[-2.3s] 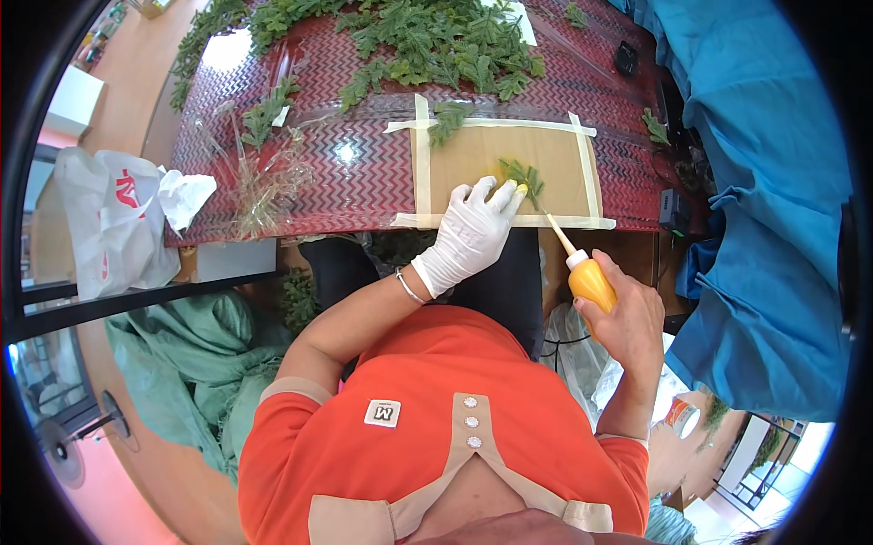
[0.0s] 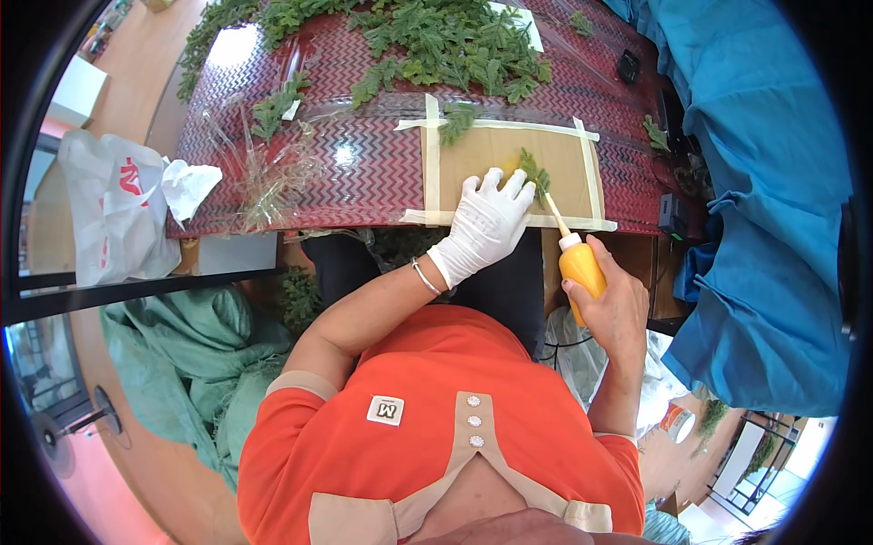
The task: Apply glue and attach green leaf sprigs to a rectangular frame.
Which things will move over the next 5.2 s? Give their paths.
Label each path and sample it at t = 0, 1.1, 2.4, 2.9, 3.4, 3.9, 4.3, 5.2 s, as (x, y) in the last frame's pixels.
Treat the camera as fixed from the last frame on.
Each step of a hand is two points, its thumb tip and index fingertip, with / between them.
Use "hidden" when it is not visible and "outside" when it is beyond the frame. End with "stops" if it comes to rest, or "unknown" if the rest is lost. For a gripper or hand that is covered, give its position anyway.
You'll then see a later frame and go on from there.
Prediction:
yellow glue squeeze bottle: (582, 271) (595, 284) (591, 263) (608, 248) (582, 253) (583, 245) (582, 238) (583, 227)
green leaf sprig: (458, 121) (458, 121) (499, 171) (503, 170) (502, 166) (504, 168) (503, 167) hidden
right hand: (576, 286)/(594, 243) (582, 297)/(606, 249) (583, 287)/(594, 229) (596, 272)/(605, 214) (579, 276)/(583, 221) (577, 266)/(583, 213) (578, 260)/(581, 207) (582, 251)/(580, 199)

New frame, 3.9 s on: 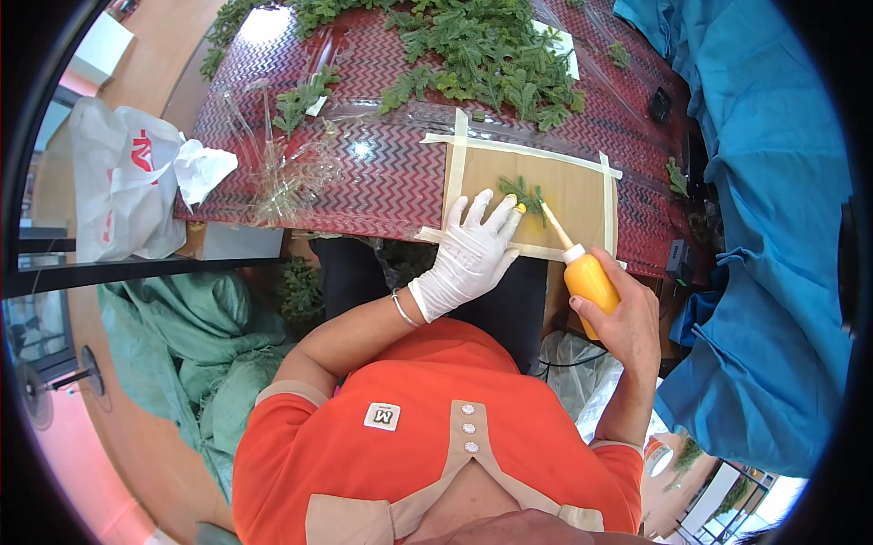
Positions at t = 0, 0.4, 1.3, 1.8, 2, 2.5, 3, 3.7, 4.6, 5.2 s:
yellow glue squeeze bottle: (591, 283) (591, 277) (594, 267) (594, 269) (598, 272) (599, 272) (597, 264) (611, 276) (605, 289) (599, 277)
right hand: (583, 304)/(596, 252) (584, 298)/(594, 246) (589, 290)/(595, 238) (589, 289)/(595, 241) (589, 292)/(597, 244) (590, 291)/(598, 244) (593, 283)/(600, 237) (604, 298)/(614, 246) (597, 309)/(607, 261) (588, 290)/(597, 246)

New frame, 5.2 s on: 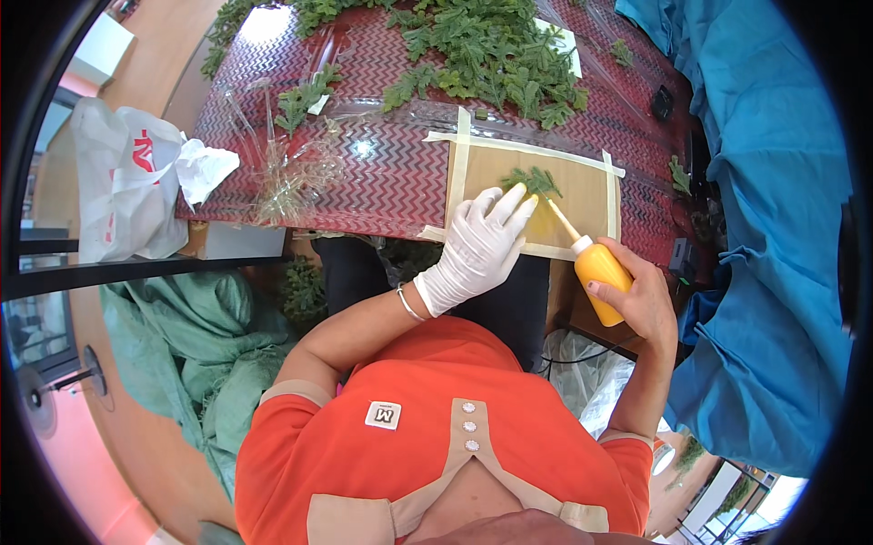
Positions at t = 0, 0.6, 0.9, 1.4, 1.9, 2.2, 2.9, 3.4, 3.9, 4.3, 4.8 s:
yellow glue squeeze bottle: (602, 275) (598, 264) (597, 265) (597, 269) (597, 273) (595, 285) (606, 318) (603, 320) (596, 323) (598, 300) (599, 285)
green leaf sprig: (532, 181) (538, 175) (531, 181) (532, 181) (534, 185) (539, 192) (538, 208) (509, 196) (521, 193) stops
left hand: (515, 236)/(526, 198) (506, 183)/(514, 173) (496, 176)/(506, 173) (503, 202)/(520, 185) (509, 206)/(521, 194) (508, 187)/(515, 175) (528, 204)/(544, 198) (494, 233)/(508, 217) (505, 220)/(522, 206) stops

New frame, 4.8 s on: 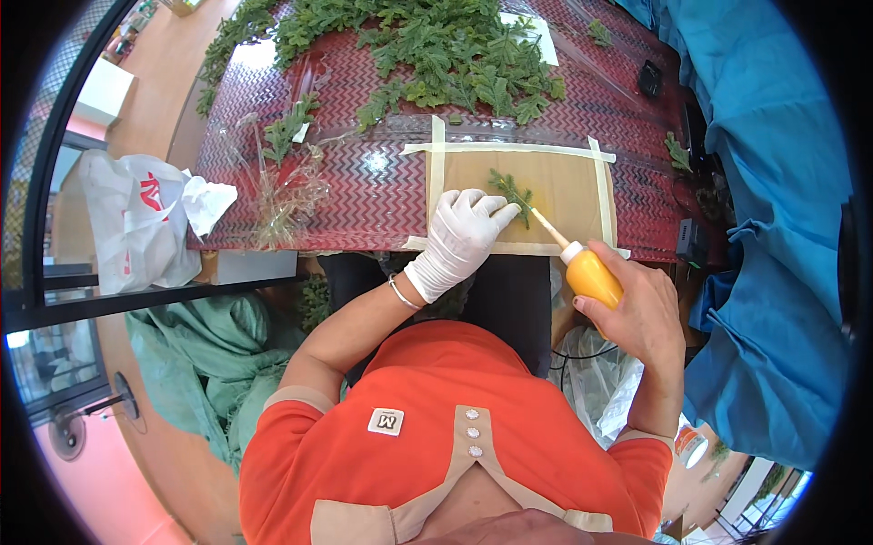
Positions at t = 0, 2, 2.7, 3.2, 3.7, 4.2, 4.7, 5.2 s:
yellow glue squeeze bottle: (593, 279) (590, 317) (602, 329) (594, 317) (595, 318) (593, 315) (596, 311) (581, 268)
green leaf sprig: (511, 192) (515, 197) (505, 242) hidden hidden hidden hidden hidden
green leaf sprig: hidden hidden hidden hidden hidden (496, 167) (498, 189) (508, 183)
left hand: (498, 220)/(511, 202) (500, 215)/(506, 206) (479, 256)/(490, 250) (449, 178)/(462, 165) (464, 107)/(466, 101) (484, 163)/(488, 156) (491, 247)/(514, 216) (496, 243)/(505, 204)
right hand: (586, 304)/(596, 247) (583, 334)/(598, 285) (593, 346)/(610, 295) (584, 336)/(601, 281) (584, 334)/(602, 281) (583, 329)/(599, 276) (587, 327)/(601, 272) (574, 289)/(585, 236)

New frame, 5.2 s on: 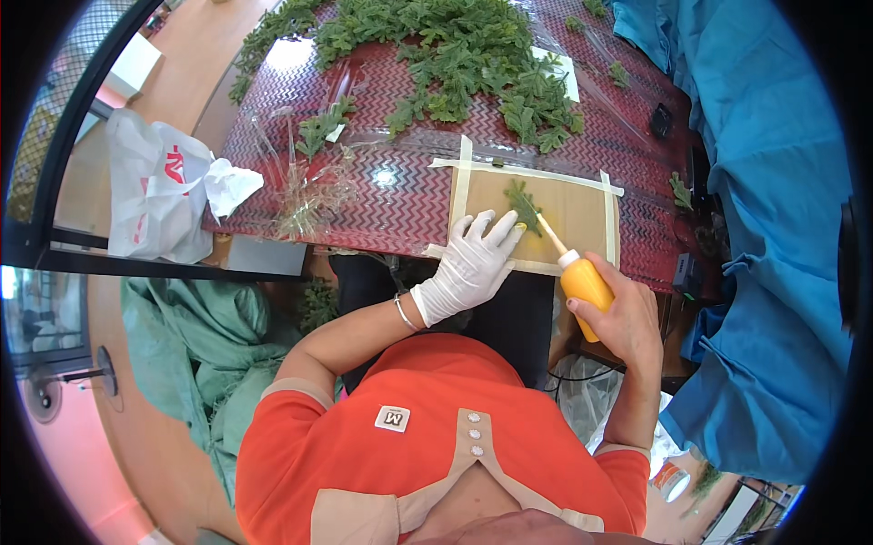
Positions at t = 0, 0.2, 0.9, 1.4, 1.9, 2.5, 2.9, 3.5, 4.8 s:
yellow glue squeeze bottle: (585, 289) (582, 285) (587, 285) (579, 277) (580, 275) (588, 289) (595, 300) (598, 315) (602, 224)
left hand: (507, 261)/(519, 225) (510, 262)/(519, 226) (524, 252)/(526, 218) (530, 248)/(533, 212) stops
right hand: (578, 307)/(591, 260) (578, 302)/(591, 257) (582, 303)/(599, 258) (576, 295)/(594, 254) (578, 291)/(594, 252) (587, 306)/(602, 268) (591, 317)/(604, 278) (590, 330)/(606, 290) (582, 208)/(615, 185)

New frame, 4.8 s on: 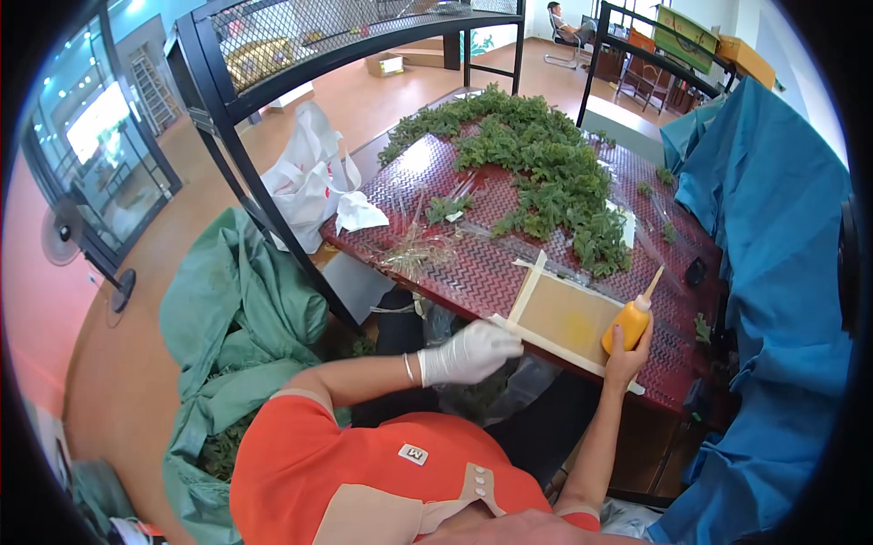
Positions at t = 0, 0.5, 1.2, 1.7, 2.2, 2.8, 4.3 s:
yellow glue squeeze bottle: (628, 327) (626, 324) (614, 315) (620, 325) stops
left hand: (502, 351)/(515, 347) (435, 211)/(437, 204) (467, 207)/(473, 188) (500, 295)/(512, 288) (466, 359)/(473, 352) (463, 369)/(470, 362) (465, 363)/(467, 363)
right hand: (616, 329)/(646, 314) (613, 324)/(642, 310) (593, 310)/(621, 304) (614, 359)/(635, 355) (550, 492)/(552, 487) (581, 483)/(585, 478) (549, 505)/(547, 499)

